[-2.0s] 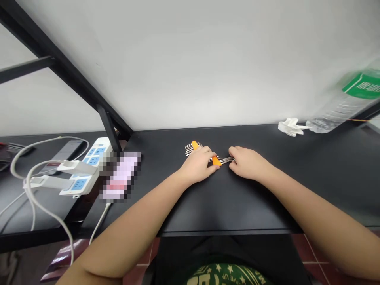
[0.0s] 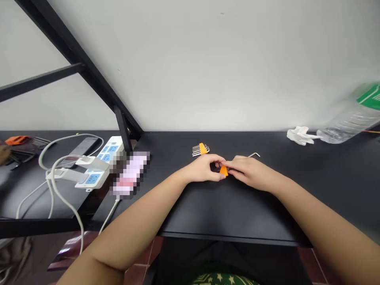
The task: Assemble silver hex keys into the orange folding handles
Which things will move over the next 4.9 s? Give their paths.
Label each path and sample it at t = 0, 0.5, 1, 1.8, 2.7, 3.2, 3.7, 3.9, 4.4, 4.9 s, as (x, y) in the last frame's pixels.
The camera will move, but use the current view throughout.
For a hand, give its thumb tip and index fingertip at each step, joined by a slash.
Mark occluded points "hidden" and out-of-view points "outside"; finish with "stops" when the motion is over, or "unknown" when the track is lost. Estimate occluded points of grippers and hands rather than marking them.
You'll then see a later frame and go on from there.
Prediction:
medium silver hex key: hidden hidden hidden hidden hidden (233, 154) (249, 150) (251, 150) (255, 151) (254, 150)
left hand: (224, 177)/(227, 168) (226, 177)/(229, 168) (229, 175)/(230, 163) (228, 170)/(230, 160) (227, 169)/(229, 160) (228, 168)/(228, 156) stops
right hand: (231, 171)/(220, 167) (233, 170)/(224, 170) (231, 164)/(230, 164) (232, 160)/(232, 162) (236, 157)/(234, 161) (242, 151)/(240, 153) (253, 145)/(252, 147) (256, 145)/(254, 147) (264, 144)/(262, 146) (258, 143)/(257, 144)

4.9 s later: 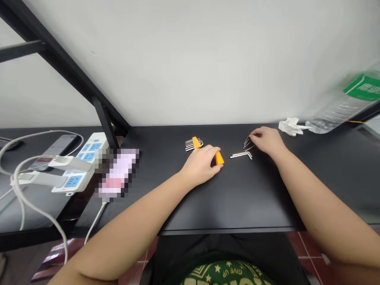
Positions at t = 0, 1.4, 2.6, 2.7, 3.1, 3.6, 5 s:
orange hex key holder: (219, 158) (219, 159) (213, 148) (213, 148) (211, 145) (216, 150) (215, 154)
large silver hex key: (242, 156) (242, 156) (232, 159) (231, 160) (226, 150) (225, 155) (219, 161)
medium silver hex key: (248, 143) (252, 149) (231, 155) stops
left hand: (221, 165)/(221, 151) (220, 165)/(220, 152) (214, 156)/(216, 143) (214, 155)/(215, 141) (214, 153)/(214, 138) (221, 159)/(220, 143) (214, 161)/(219, 146)
right hand: (252, 136)/(250, 138) (259, 150)/(256, 147) (240, 161)/(241, 164) (241, 161)/(240, 164) (237, 150)/(231, 153) (232, 156)/(229, 158) (243, 158)/(242, 161)

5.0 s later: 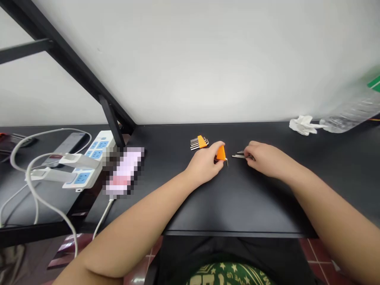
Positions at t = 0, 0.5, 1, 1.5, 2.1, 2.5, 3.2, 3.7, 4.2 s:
long silver hex key: (240, 157) (238, 158) (233, 152) (230, 157) (230, 161) (229, 160) (229, 162) (230, 161) hidden
left hand: (221, 160)/(225, 145) (222, 159)/(225, 146) (222, 160)/(224, 146) (226, 163)/(227, 150) (226, 164)/(229, 154) (225, 163)/(229, 149) (227, 165)/(230, 151) (227, 163)/(231, 149) (229, 166)/(234, 154)
right hand: (251, 158)/(250, 161) (249, 160)/(250, 163) (245, 152)/(241, 156) (241, 158)/(232, 160) (239, 161)/(235, 158) (250, 160)/(251, 163) (242, 158)/(236, 161) (244, 156)/(236, 159) (242, 161)/(234, 164)

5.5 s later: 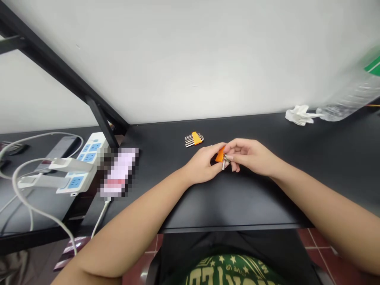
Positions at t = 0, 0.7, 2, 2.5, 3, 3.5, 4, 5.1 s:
small silver hex key: hidden (243, 146) (233, 147) (228, 150) (229, 157) (222, 151) stops
left hand: (227, 164)/(231, 157) (222, 163)/(226, 151) (221, 159)/(223, 146) (221, 159)/(223, 146) (224, 164)/(227, 155) (219, 158)/(223, 142) stops
right hand: (226, 156)/(225, 153) (250, 142)/(248, 146) (244, 152)/(244, 154) (240, 153)/(237, 156) (231, 156)/(230, 157) (226, 165)/(223, 157) (226, 160)/(224, 158) (240, 155)/(240, 156)

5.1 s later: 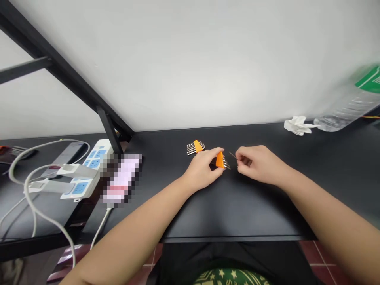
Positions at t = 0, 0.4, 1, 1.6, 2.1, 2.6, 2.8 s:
thin silver hex key: (233, 156) (229, 158) (229, 162) (228, 162) (226, 159) hidden hidden
thin silver hex key: hidden hidden hidden (240, 151) (243, 154) (234, 154) (229, 155)
left hand: (222, 167)/(225, 152) (222, 168)/(225, 152) (226, 171)/(228, 158) (227, 172)/(231, 156) (225, 169)/(227, 149) (223, 169)/(224, 146) (223, 169)/(224, 150)
right hand: (241, 164)/(241, 165) (241, 163)/(239, 166) (236, 163)/(234, 166) (240, 152)/(242, 156) (252, 156)/(254, 160) (246, 156)/(244, 160) (241, 158)/(237, 161)

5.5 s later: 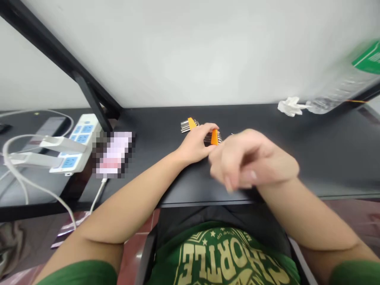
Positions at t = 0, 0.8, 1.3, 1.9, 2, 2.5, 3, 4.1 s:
orange hex key holder: (214, 137) (212, 137) (212, 141) (217, 141) (217, 142) (216, 139) (215, 132) (234, 120)
large silver hex key: hidden (218, 144) (217, 146) (223, 149) (223, 150) (223, 147) (223, 140) hidden
medium silver hex key: hidden (217, 140) (220, 141) (223, 143) (223, 145) (223, 142) hidden hidden
left hand: (217, 144)/(219, 130) (215, 144)/(216, 131) (215, 147)/(216, 133) (222, 149)/(223, 126) (223, 151)/(224, 126) (222, 148)/(224, 123) (216, 140)/(220, 122) (194, 130)/(190, 122)
right hand: (225, 150)/(219, 150) (228, 135)/(227, 138) (227, 134)/(222, 137) (218, 132)/(224, 130) (217, 134)/(219, 131) (215, 130)/(207, 136) (217, 128)/(219, 135) (235, 119)/(237, 119)

